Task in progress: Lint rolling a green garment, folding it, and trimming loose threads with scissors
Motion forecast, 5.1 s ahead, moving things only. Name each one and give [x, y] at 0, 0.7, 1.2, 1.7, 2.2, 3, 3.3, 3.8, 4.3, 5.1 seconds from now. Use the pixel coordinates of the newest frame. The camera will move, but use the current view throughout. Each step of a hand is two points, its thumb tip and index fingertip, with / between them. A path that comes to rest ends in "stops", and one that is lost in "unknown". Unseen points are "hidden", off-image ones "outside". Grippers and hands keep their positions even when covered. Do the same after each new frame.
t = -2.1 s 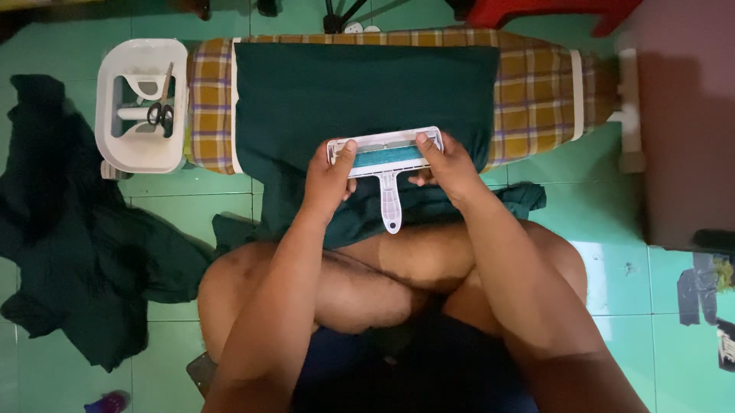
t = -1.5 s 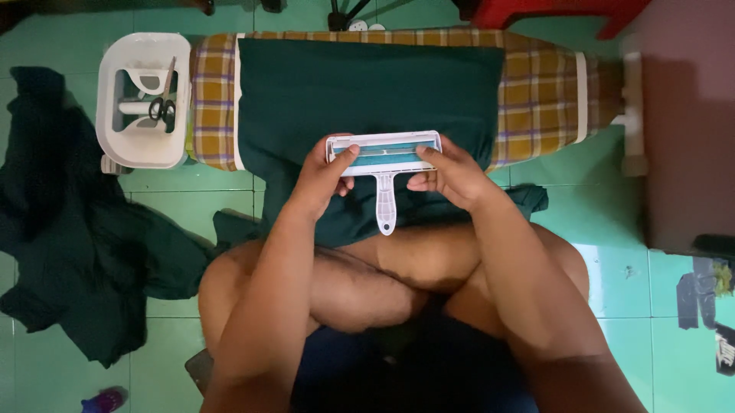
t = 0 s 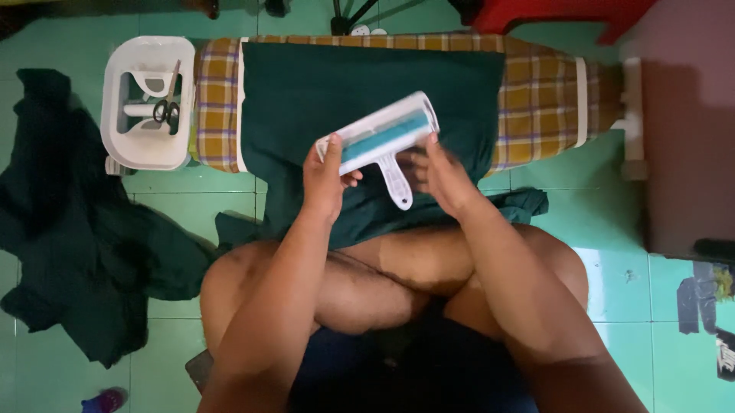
white lint roller: [380, 139] [371, 130] [371, 134] [371, 134] [425, 114] [406, 146] [368, 113] [510, 96] [431, 98] [509, 93]
left hand: [335, 137]/[343, 140] [322, 130]/[333, 139] [320, 130]/[331, 142] [304, 132]/[316, 123] [339, 134]/[316, 117] [322, 110]/[291, 90] [319, 108]/[290, 89] [317, 115]/[290, 93] stops
right hand: [425, 129]/[409, 138] [406, 152]/[402, 170] [404, 158]/[401, 171] [415, 149]/[417, 139] [478, 110]/[473, 106] [432, 141]/[432, 137] [397, 102]/[396, 106] [562, 83]/[557, 88] [472, 90]/[481, 93] [546, 80]/[549, 90]

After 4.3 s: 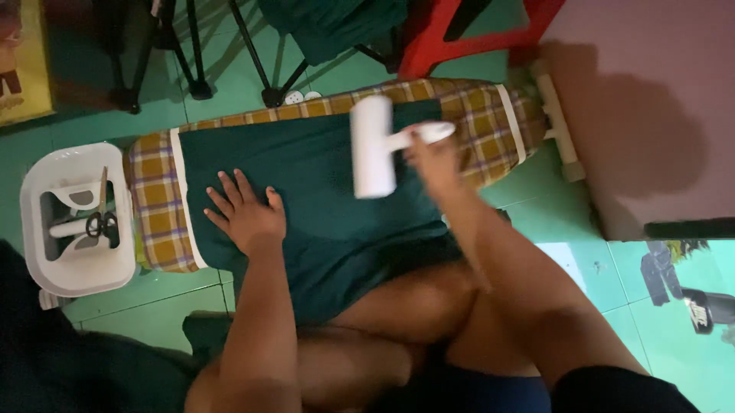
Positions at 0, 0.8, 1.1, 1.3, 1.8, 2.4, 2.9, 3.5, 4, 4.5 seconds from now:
white lint roller: [378, 146] [449, 129] [349, 178] [349, 189] [468, 136] [370, 165] [422, 130] [463, 129] [363, 156] [437, 116]
right hand: [414, 132]/[423, 132] [478, 112]/[483, 120] [375, 160]/[372, 155] [372, 173]/[368, 166] [493, 113]/[503, 112] [400, 146]/[402, 144] [453, 115]/[474, 119] [498, 113]/[503, 116] [392, 141]/[390, 137] [472, 121]/[478, 104]

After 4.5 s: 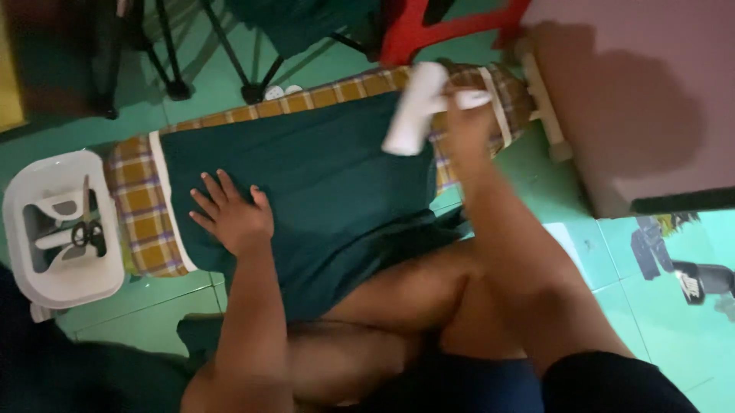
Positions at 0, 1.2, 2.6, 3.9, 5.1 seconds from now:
white lint roller: [419, 108] [362, 138] [293, 183] [292, 193] [192, 198]
left hand: [256, 190]/[220, 175] [312, 197]/[325, 213] [257, 188]/[262, 191] [265, 177]/[263, 189] [162, 205]/[162, 213]
right hand: [455, 111]/[459, 93] [398, 169]/[392, 160] [383, 169]/[403, 138] stops

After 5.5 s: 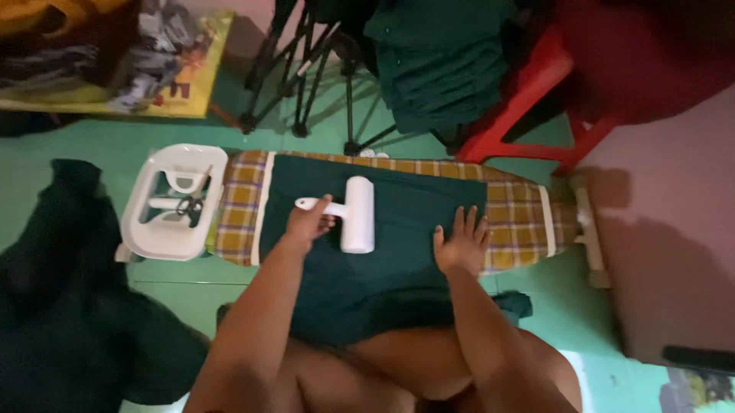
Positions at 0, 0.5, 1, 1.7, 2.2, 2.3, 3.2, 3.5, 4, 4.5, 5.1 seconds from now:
white lint roller: [354, 213] [281, 197] [338, 210] [372, 218] [260, 193] [267, 192] [268, 211] [358, 206] [269, 208] [353, 201] [290, 183]
left hand: [330, 197]/[327, 209] [260, 188]/[261, 195] [316, 196]/[311, 204] [356, 202]/[352, 211] [238, 186]/[235, 194] [250, 191]/[246, 195] [243, 206]/[239, 215] [332, 192]/[330, 201] [242, 202]/[237, 214] [330, 187]/[328, 194] [239, 187]/[255, 186]

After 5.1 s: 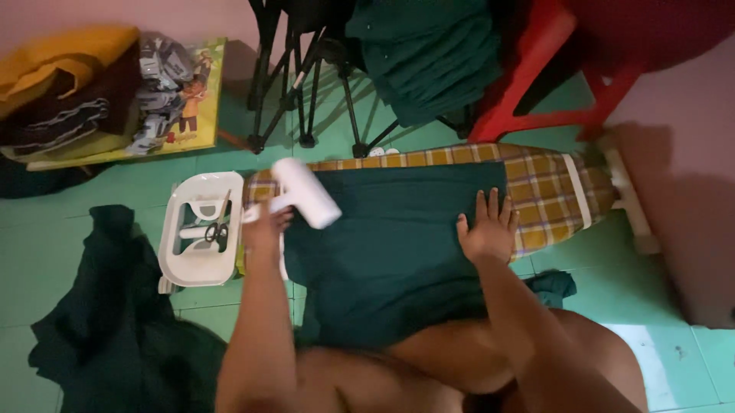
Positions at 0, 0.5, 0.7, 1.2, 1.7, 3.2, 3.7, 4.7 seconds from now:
white lint roller: [302, 195] [343, 214] [284, 221] [388, 217] [282, 222] [401, 241] [265, 235] [271, 208]
left hand: [255, 208]/[270, 204] [316, 204]/[312, 214] [255, 223]/[252, 230] [365, 207]/[364, 213] [253, 222]/[251, 229] [380, 223]/[380, 228] [228, 237]/[228, 250] [236, 205]/[224, 220]

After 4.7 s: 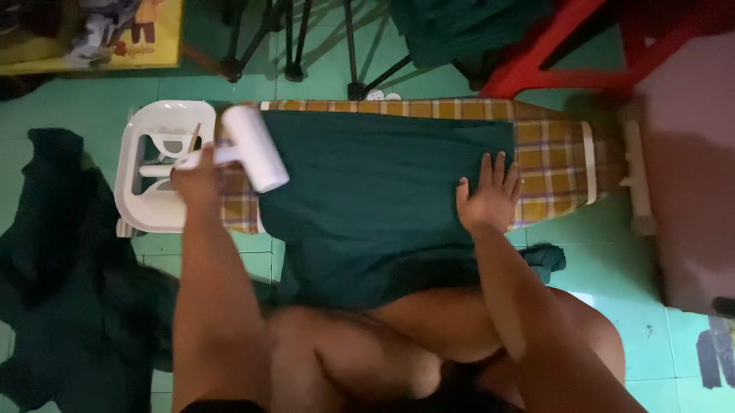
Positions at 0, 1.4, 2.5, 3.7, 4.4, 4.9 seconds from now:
white lint roller: [250, 150] [199, 161] stops
dark green garment: [384, 206] [393, 209] [395, 210] [387, 226] [384, 219] [380, 229]
left hand: [209, 143]/[195, 159] [287, 118]/[268, 116] [311, 177]/[296, 179] [325, 186]/[308, 189] [274, 158]/[267, 158] [277, 210]/[275, 219]
right hand: [463, 179]/[488, 156] [499, 129]/[516, 117] [515, 177]/[519, 172] [474, 194]/[488, 202] [491, 188]/[490, 191] [451, 238]/[461, 201]

